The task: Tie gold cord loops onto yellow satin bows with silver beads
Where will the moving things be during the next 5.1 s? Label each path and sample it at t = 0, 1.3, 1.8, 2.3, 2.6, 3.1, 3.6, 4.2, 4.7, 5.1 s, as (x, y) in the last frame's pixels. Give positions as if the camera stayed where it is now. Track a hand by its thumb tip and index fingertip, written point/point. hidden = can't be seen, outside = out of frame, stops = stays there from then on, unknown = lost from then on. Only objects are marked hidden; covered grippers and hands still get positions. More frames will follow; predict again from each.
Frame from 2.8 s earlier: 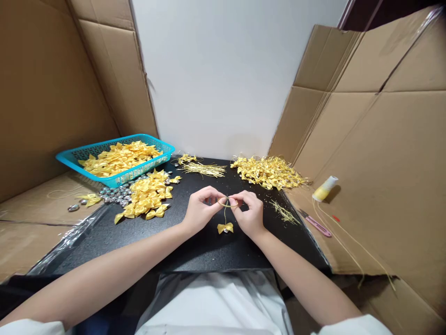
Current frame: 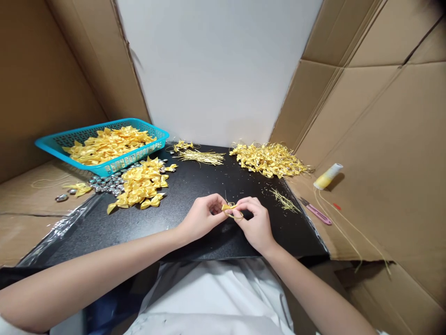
yellow satin bow with silver bead: (229, 207) (227, 213) (225, 205) (224, 203) (227, 206) (230, 220) (230, 209) (227, 211) (226, 210) (226, 205)
thin gold cord: (229, 213) (229, 208) (229, 210) (231, 212) (234, 214) (238, 213) (237, 203) (236, 207) (237, 208) (237, 214)
left hand: (234, 211)/(227, 212) (225, 216)/(220, 223) (226, 207)/(219, 214) (223, 204)/(217, 211) (222, 207)/(219, 213) (226, 220)/(227, 224) (228, 212)/(224, 219) (227, 212)/(221, 218) (227, 211)/(221, 218) (229, 206)/(220, 211)
right hand: (234, 210)/(233, 215) (234, 209)/(234, 217) (232, 212)/(233, 221) (246, 225)/(243, 234) (254, 223)/(249, 229) (257, 196)/(256, 201) (254, 185)/(254, 189) (250, 197)/(248, 202) (253, 198)/(252, 204) (250, 212)/(247, 216)

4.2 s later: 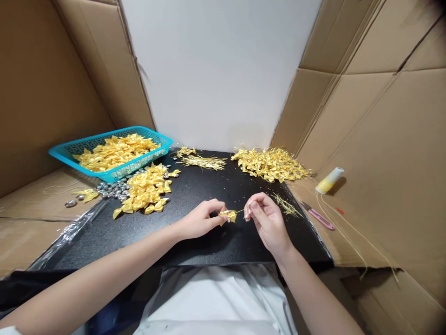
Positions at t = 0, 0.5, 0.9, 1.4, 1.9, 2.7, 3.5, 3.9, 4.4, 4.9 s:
thin gold cord: (238, 212) (238, 213) (238, 219) (236, 223) (233, 222) (241, 224) (233, 225) (233, 224) (237, 224) (239, 226)
right hand: (250, 202)/(249, 207) (253, 203)/(253, 209) (251, 217)/(248, 221) (248, 233)/(244, 238) (237, 241)/(234, 245) (261, 229)/(258, 237) (243, 238)/(241, 245) (251, 227)/(249, 235) (256, 228)/(254, 235) (257, 232)/(255, 241)

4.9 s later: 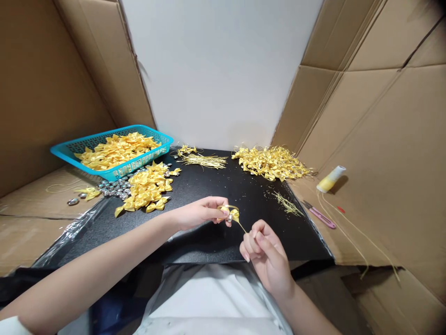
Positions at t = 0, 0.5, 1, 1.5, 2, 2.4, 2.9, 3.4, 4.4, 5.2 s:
yellow satin bow with silver bead: (231, 214) (233, 215) (232, 214) (229, 221) (228, 214) (228, 213) (230, 221) (229, 227) (230, 230) (231, 233)
thin gold cord: (240, 224) (237, 228) (233, 226) (228, 229) (233, 223) (233, 224) (225, 217) (222, 222) (225, 251) (227, 257)
left hand: (233, 216)/(225, 218) (236, 216)/(228, 220) (235, 214)/(228, 220) (230, 220)/(223, 225) (229, 215)/(222, 220) (229, 215)/(223, 222) (233, 222)/(224, 224) (230, 227)/(224, 235) (226, 238)/(224, 246) (224, 241)/(228, 247)
right hand: (258, 230)/(256, 239) (244, 230)/(245, 237) (237, 228)/(238, 234) (234, 220)/(236, 230) (244, 225)/(240, 230) (244, 231)/(239, 237) (251, 219)/(245, 223) (243, 228)/(239, 234) (240, 237)/(240, 242) (240, 239)/(240, 244)

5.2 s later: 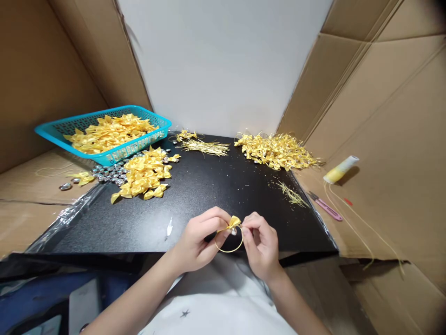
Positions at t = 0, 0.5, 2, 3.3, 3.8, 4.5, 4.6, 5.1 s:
yellow satin bow with silver bead: (233, 223) (234, 223) (233, 224) (232, 228) (229, 224) (225, 217) stops
thin gold cord: (229, 248) (230, 248) (228, 247) (227, 242) (224, 229) (218, 224) stops
left hand: (226, 232)/(231, 239) (227, 233)/(232, 239) (229, 232)/(225, 240) (230, 231)/(225, 242) (233, 224)/(223, 234) (226, 217)/(220, 228) stops
right hand: (243, 230)/(243, 235) (244, 229)/(242, 235) (242, 223)/(240, 231) (237, 224)/(256, 229) (239, 221)/(257, 228) (236, 225)/(231, 235) stops

